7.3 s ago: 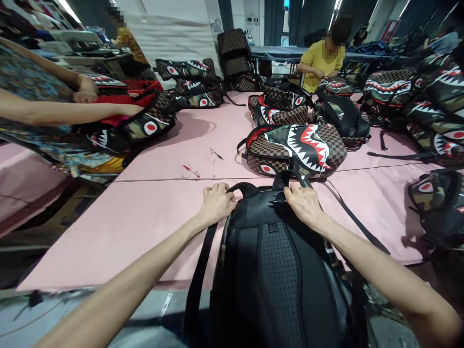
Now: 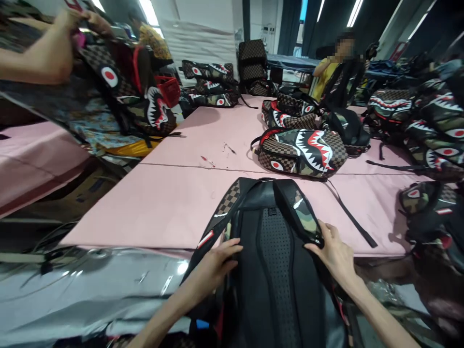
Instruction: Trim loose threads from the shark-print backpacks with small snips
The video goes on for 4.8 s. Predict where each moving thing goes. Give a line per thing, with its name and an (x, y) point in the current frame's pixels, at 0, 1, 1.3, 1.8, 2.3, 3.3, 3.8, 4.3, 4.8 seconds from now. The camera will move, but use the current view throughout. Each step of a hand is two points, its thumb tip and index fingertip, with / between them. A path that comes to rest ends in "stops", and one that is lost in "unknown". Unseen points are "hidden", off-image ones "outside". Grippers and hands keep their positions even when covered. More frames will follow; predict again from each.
shark-print backpack with black padded back: (277, 271) (281, 249) (281, 252) (285, 253) (285, 269) (281, 264) (278, 272) (271, 273) (278, 275)
small black thread snips: (319, 241) (327, 193) (331, 201) (330, 202) (333, 202) (337, 201) (261, 234) (336, 272) (354, 258)
left hand: (239, 261)/(246, 246) (309, 175)/(298, 179) (309, 178)/(297, 182) (295, 180)/(295, 168) (216, 214)/(217, 213) (217, 200)/(229, 203) (215, 198)/(227, 201) (212, 207)/(223, 208) (215, 220)/(208, 214)
right hand: (310, 239)/(319, 220) (323, 191)/(316, 199) (321, 204)/(320, 207) (320, 204)/(317, 206) (320, 204)/(317, 206) (325, 203)/(324, 204) (260, 235)/(255, 229) (323, 272)/(324, 254) (340, 273)/(340, 261)

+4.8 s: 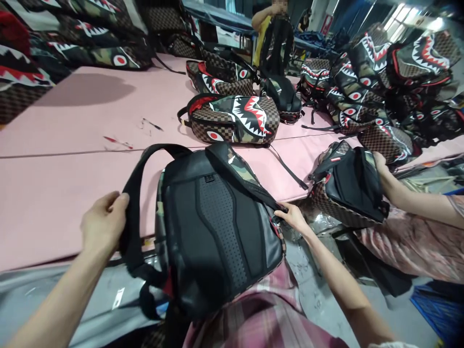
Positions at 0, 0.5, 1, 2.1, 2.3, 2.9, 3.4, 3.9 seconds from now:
shark-print backpack with black padded back: (221, 227) (225, 219) (224, 210) (225, 216) (225, 219) (228, 222) stops
small black thread snips: (281, 193) (293, 183) (300, 182) (295, 180) (282, 184) (283, 193) (286, 198) (284, 207)
left hand: (128, 196)/(119, 194) (207, 183)/(208, 173) (215, 175)/(211, 171) (283, 214)/(282, 214) (279, 216)/(276, 217) (288, 211)/(283, 220) (282, 215)/(286, 211) (283, 215)/(284, 221)
right hand: (276, 210)/(277, 202) (289, 181)/(278, 187) (294, 183)/(280, 186) (284, 179)/(283, 184) (277, 183)/(278, 195) (279, 194)/(274, 203) (283, 199)/(283, 210) (280, 206)/(279, 218)

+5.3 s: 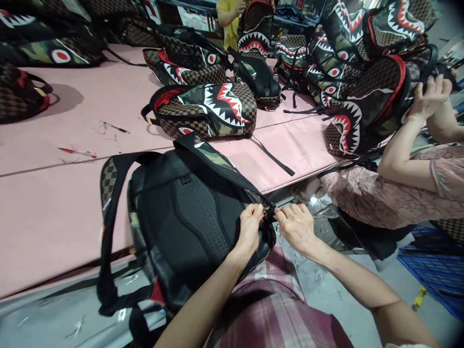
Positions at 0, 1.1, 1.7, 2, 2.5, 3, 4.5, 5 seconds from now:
shark-print backpack with black padded back: (199, 227) (207, 219) (212, 229) (219, 231) (216, 230) (217, 227) stops
small black thread snips: (276, 210) hidden (220, 200) (233, 212) hidden hidden hidden hidden
left hand: (264, 204)/(262, 211) (183, 167)/(178, 179) (193, 176)/(189, 184) (195, 199)/(193, 207) (200, 201)/(201, 206) (201, 200)/(200, 191) stops
right hand: (278, 215)/(277, 216) (192, 167)/(203, 170) (214, 196)/(221, 196) (227, 202)/(233, 202) (226, 202)/(225, 194) (206, 185)/(209, 185) (205, 184)/(207, 184) (200, 186)/(205, 187)

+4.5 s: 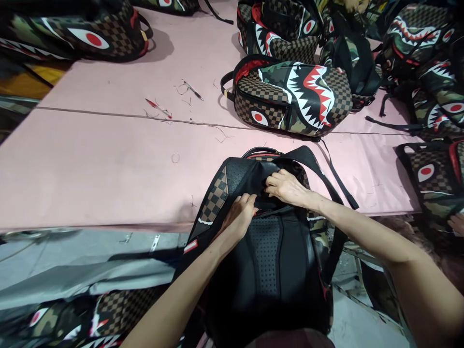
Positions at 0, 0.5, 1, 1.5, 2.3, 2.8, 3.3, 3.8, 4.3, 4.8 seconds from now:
shark-print backpack with black padded back: (265, 253) (265, 252) (264, 253) (264, 254) (287, 319) (281, 332) (273, 331) (275, 326) (273, 323) (265, 303)
left hand: (254, 209)/(256, 197) (254, 209)/(256, 198) (253, 207)/(256, 198) (255, 208)/(255, 208) outside/(288, 335) (265, 345)/(281, 337) (268, 335)/(270, 328) (264, 323)/(270, 318) (263, 320)/(269, 315) (251, 246)/(262, 233)
right hand: (266, 195)/(267, 193) (261, 195)/(262, 195) (263, 194)/(266, 194) (269, 193)/(269, 192) (315, 284)/(310, 277) (305, 302)/(300, 287) (293, 291)/(291, 283) (295, 289)/(293, 277) (290, 278)/(290, 275) (317, 275)/(304, 250)

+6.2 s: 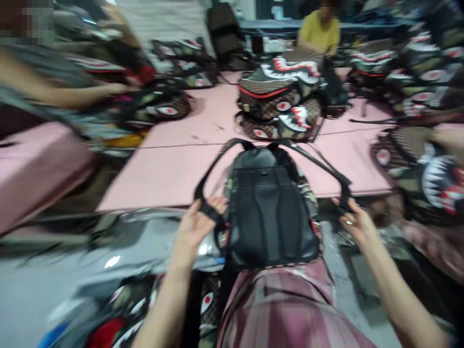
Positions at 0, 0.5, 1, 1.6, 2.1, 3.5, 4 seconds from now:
shark-print backpack with black padded back: (270, 211) (265, 212) (262, 206) (263, 202) (270, 181) (264, 186) (262, 186)
small black thread snips: (351, 217) (330, 239) (307, 263) (313, 244) (331, 213) (327, 210) (319, 199)
left hand: (204, 200)/(218, 195) (194, 201)/(212, 197) (196, 210)/(191, 202) (254, 261)/(252, 235) (277, 216)/(273, 210) (247, 237)/(247, 222) (251, 206)/(246, 203)

